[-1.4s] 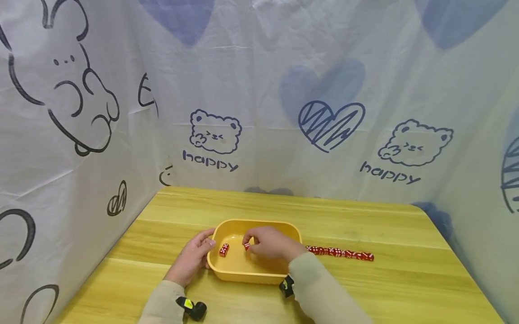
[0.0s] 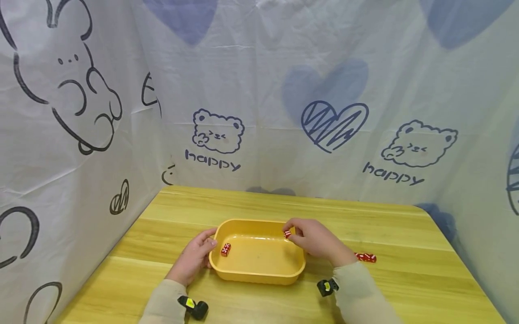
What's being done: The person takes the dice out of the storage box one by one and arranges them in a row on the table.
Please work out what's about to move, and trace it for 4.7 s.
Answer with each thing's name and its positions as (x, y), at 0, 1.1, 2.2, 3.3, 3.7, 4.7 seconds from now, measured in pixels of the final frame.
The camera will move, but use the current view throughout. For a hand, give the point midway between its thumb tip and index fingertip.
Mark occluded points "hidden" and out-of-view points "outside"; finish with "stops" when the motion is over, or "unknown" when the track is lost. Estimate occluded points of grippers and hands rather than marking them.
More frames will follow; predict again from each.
red die with white pips: (288, 233) (354, 240) (379, 255) (379, 259) (378, 257) hidden
right hand: (283, 231) (345, 236) (368, 251) (365, 253) (362, 250) (324, 243)

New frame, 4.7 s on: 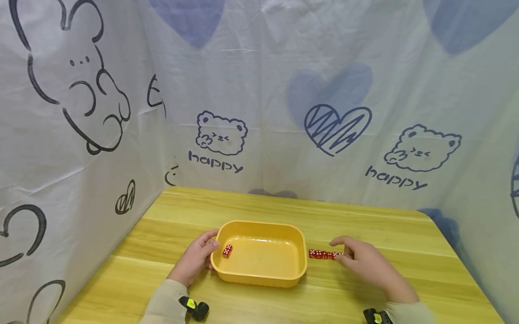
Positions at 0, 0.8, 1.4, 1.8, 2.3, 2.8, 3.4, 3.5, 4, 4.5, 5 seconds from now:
red die with white pips: (229, 248) (229, 248) (229, 248) (229, 248) (229, 248) (229, 248) (229, 248) (230, 250) (234, 259) (234, 256) (240, 251)
right hand: (326, 246) (299, 243) (275, 241) (257, 243) (237, 243) (232, 243) (232, 247) (234, 250) (236, 257) (236, 254) (240, 249)

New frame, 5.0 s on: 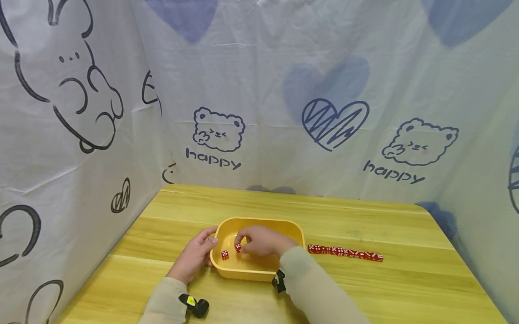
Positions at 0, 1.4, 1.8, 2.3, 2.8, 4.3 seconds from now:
red die with white pips: (238, 248) (271, 233) (292, 233) (320, 237) (358, 242) (386, 257)
right hand: (239, 246) (269, 230) (288, 230) (313, 233) (350, 238) (375, 252)

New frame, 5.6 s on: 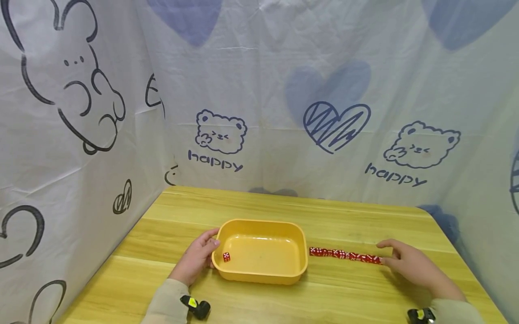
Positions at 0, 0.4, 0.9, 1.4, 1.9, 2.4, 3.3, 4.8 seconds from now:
red die with white pips: (226, 257) (226, 257) (226, 257) (226, 257) (226, 257) (226, 257) (226, 257) (238, 255)
right hand: (369, 248) (353, 244) (334, 239) (311, 238) (290, 238) (266, 238) (234, 248) (237, 254)

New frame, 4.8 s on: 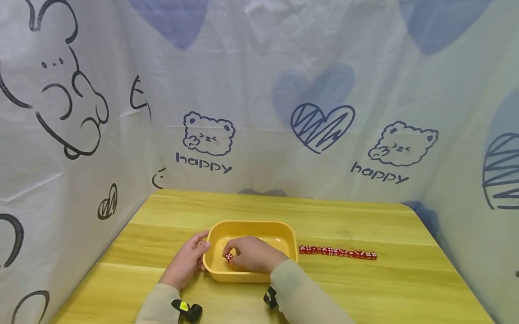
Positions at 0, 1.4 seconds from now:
red die with white pips: (229, 257) (360, 244)
right hand: (227, 255) (349, 240)

